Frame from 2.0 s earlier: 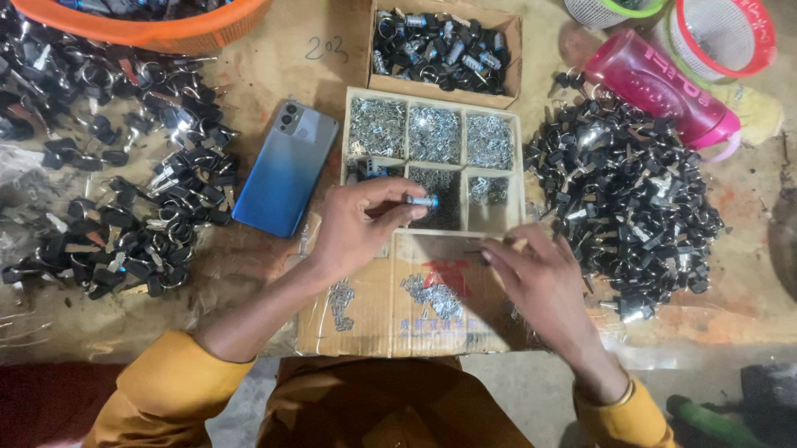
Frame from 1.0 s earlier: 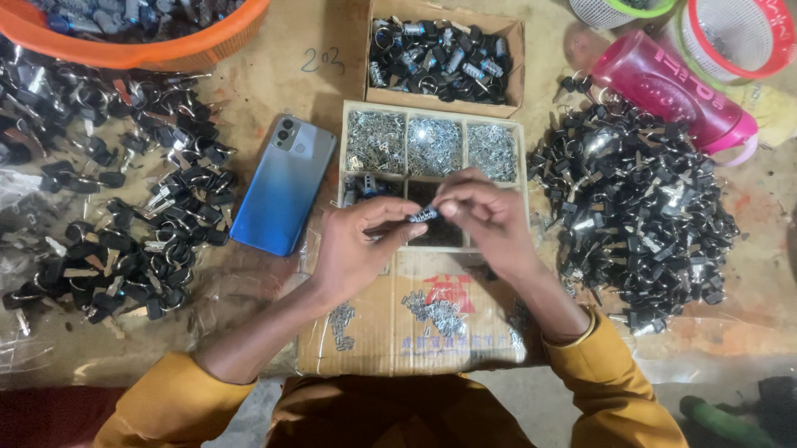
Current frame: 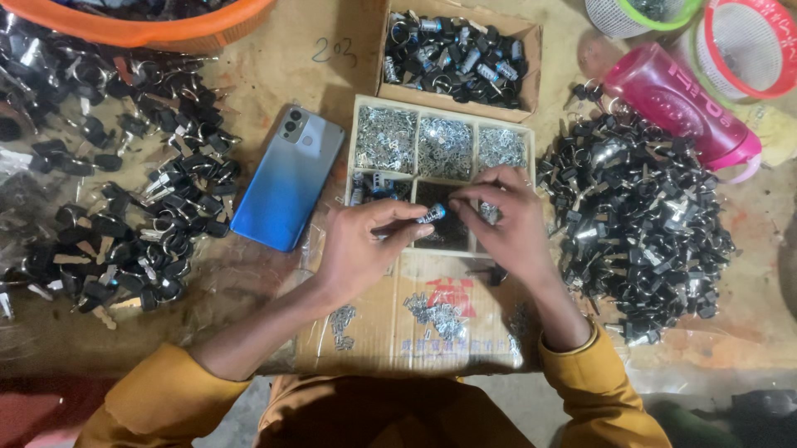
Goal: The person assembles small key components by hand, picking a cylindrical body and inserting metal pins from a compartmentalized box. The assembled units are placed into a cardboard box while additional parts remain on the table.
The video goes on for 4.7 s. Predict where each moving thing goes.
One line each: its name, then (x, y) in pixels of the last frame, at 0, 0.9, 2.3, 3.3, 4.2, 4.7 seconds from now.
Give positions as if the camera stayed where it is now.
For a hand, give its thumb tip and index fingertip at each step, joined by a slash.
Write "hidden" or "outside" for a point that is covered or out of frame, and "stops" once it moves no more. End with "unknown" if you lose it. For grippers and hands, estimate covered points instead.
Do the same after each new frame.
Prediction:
right hand: (458, 208)/(459, 198) (448, 217)/(449, 208) (442, 228)/(432, 215) (440, 239)/(430, 220) (450, 210)/(457, 203) (442, 220)/(433, 207)

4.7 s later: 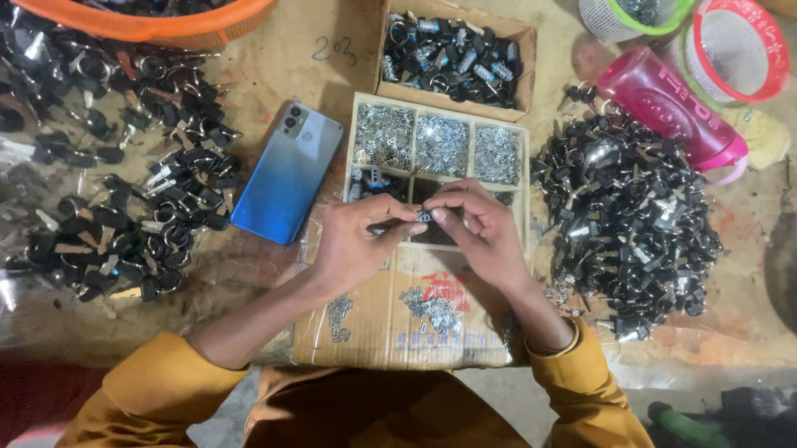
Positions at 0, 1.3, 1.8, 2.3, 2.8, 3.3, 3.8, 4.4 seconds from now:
silver lock cylinder with blue end: (423, 215) (424, 214) (421, 211) (421, 217) (362, 351) (380, 372) (394, 362) (386, 360)
left hand: (417, 226)/(412, 216) (412, 228)/(411, 216) (411, 224)/(408, 211) (409, 226)/(407, 214) (351, 364)/(344, 343) (374, 384)/(370, 366) (386, 375)/(382, 358) (382, 373)/(376, 359)
right hand: (437, 217)/(429, 205) (439, 217)/(434, 205) (471, 217)/(465, 193) (493, 305)/(487, 293) (432, 386)/(445, 354) (434, 388)/(437, 380) (415, 370)/(425, 346) (446, 375)/(470, 347)

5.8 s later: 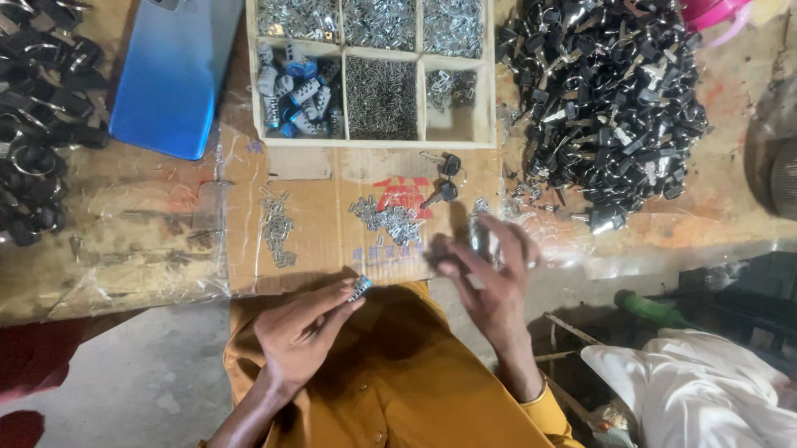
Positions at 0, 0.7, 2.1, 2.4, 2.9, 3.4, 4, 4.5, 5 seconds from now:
silver lock cylinder with blue end: (359, 287) (352, 277) (347, 274) (354, 268) (361, 264) (301, 272) (345, 264) (347, 262) (351, 260)
left hand: (351, 303)/(343, 288) (348, 293)/(338, 277) (343, 290)/(333, 275) (350, 284)/(341, 266) (351, 281)/(348, 271) (300, 290)/(286, 279) (341, 282)/(330, 264) (345, 278)/(334, 262) (337, 283)/(333, 265)
right hand: (438, 263)/(451, 243) (394, 300)/(399, 290) (414, 292)/(416, 285) (377, 281)/(375, 270) (373, 284)/(374, 275) (356, 284)/(358, 255) (369, 270)/(362, 260) (364, 273)/(348, 262) (358, 279)/(356, 249)

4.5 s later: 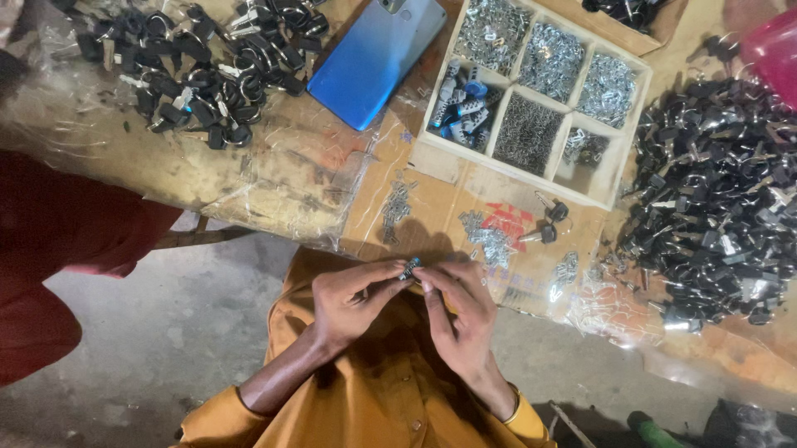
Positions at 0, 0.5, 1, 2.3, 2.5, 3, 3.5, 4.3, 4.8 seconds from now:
silver lock cylinder with blue end: (410, 269) (414, 268) (402, 266) (419, 275) (423, 288) (425, 303) (425, 301) (420, 314) (417, 302)
pair of black-headed keys on a ring: (552, 221) (552, 221) (552, 221) (552, 221) (552, 221) (552, 228) (543, 312) (466, 324) (468, 310)
left hand: (401, 282)/(399, 264) (392, 285)/(398, 266) (391, 279)/(389, 267) (404, 291)/(410, 278) (408, 301)/(412, 290) (422, 306)/(430, 296) (415, 298)/(391, 288) (408, 313)/(374, 303) (407, 299)/(372, 291)
right hand: (426, 283)/(418, 267) (417, 287)/(429, 258) (403, 282)/(419, 265) (426, 294)/(449, 275) (426, 303)/(436, 278) (533, 252)/(541, 233) (520, 323)/(534, 305) (445, 328)/(448, 321) (459, 319)/(467, 311)

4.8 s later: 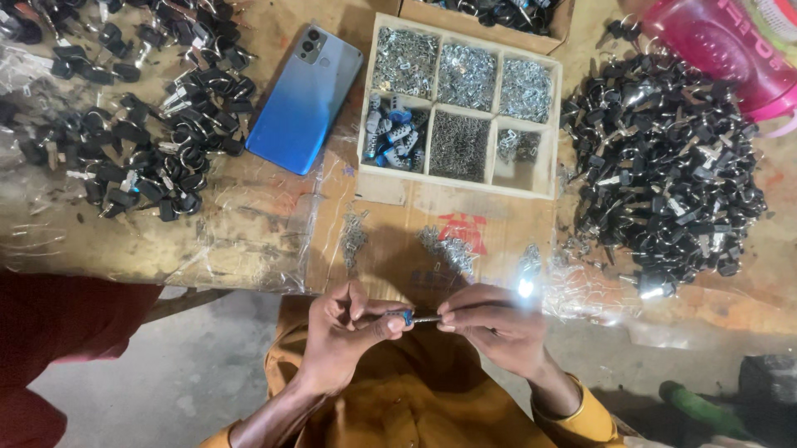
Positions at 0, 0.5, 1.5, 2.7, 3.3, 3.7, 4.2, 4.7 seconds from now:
silver lock cylinder with blue end: (403, 320) (406, 333) (410, 334) (514, 93) hidden hidden hidden hidden
pair of black-headed keys on a ring: (438, 319) (431, 332) (437, 319) (533, 98) hidden hidden hidden hidden
pair of black-headed keys on a ring: hidden hidden hidden hidden (624, 219) (618, 217) (497, 229) (499, 226)
left hand: (392, 319)/(358, 319) (397, 334)/(363, 331) (402, 337)/(374, 325) (422, 371)/(393, 351) (396, 287)/(398, 281) (398, 161)/(402, 135) (405, 166)/(412, 151) (414, 161)/(409, 145)
right hand: (446, 328)/(451, 318) (437, 341)/(436, 336) (419, 345)/(412, 326) (546, 131)/(542, 108) (612, 221)/(620, 196) (611, 223)/(627, 204) (519, 252)/(499, 233) (466, 173)/(464, 159)

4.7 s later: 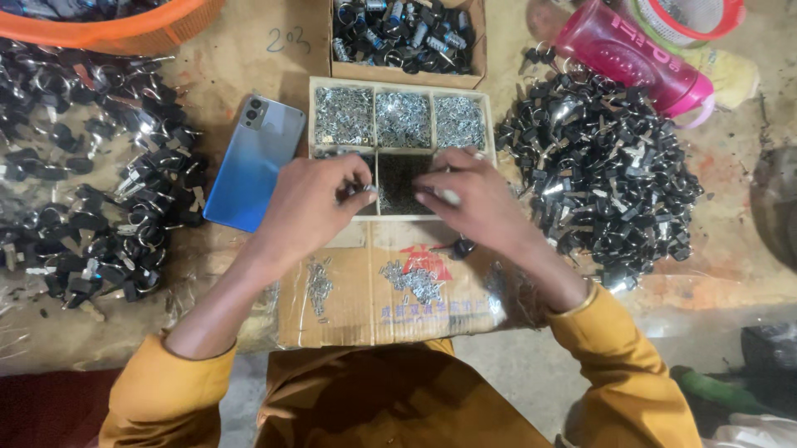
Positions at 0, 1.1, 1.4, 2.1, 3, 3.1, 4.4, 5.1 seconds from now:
silver lock cylinder with blue end: (357, 189) (398, 184) (399, 185) (396, 191) (401, 184) (401, 184) (396, 193) (401, 187)
left hand: (372, 199)/(365, 184) (394, 199)/(392, 176) (394, 200)/(392, 178) (396, 202)/(392, 188) (396, 198)/(394, 185) (396, 198)/(393, 184) (396, 202)/(393, 195) (392, 198)/(392, 182)
right hand: (425, 200)/(421, 188) (427, 175)/(428, 164) (428, 176)/(424, 163) (414, 192)/(405, 182) (422, 186)/(421, 175) (420, 187)/(423, 177) (410, 198)/(402, 187) (424, 184)/(422, 177)

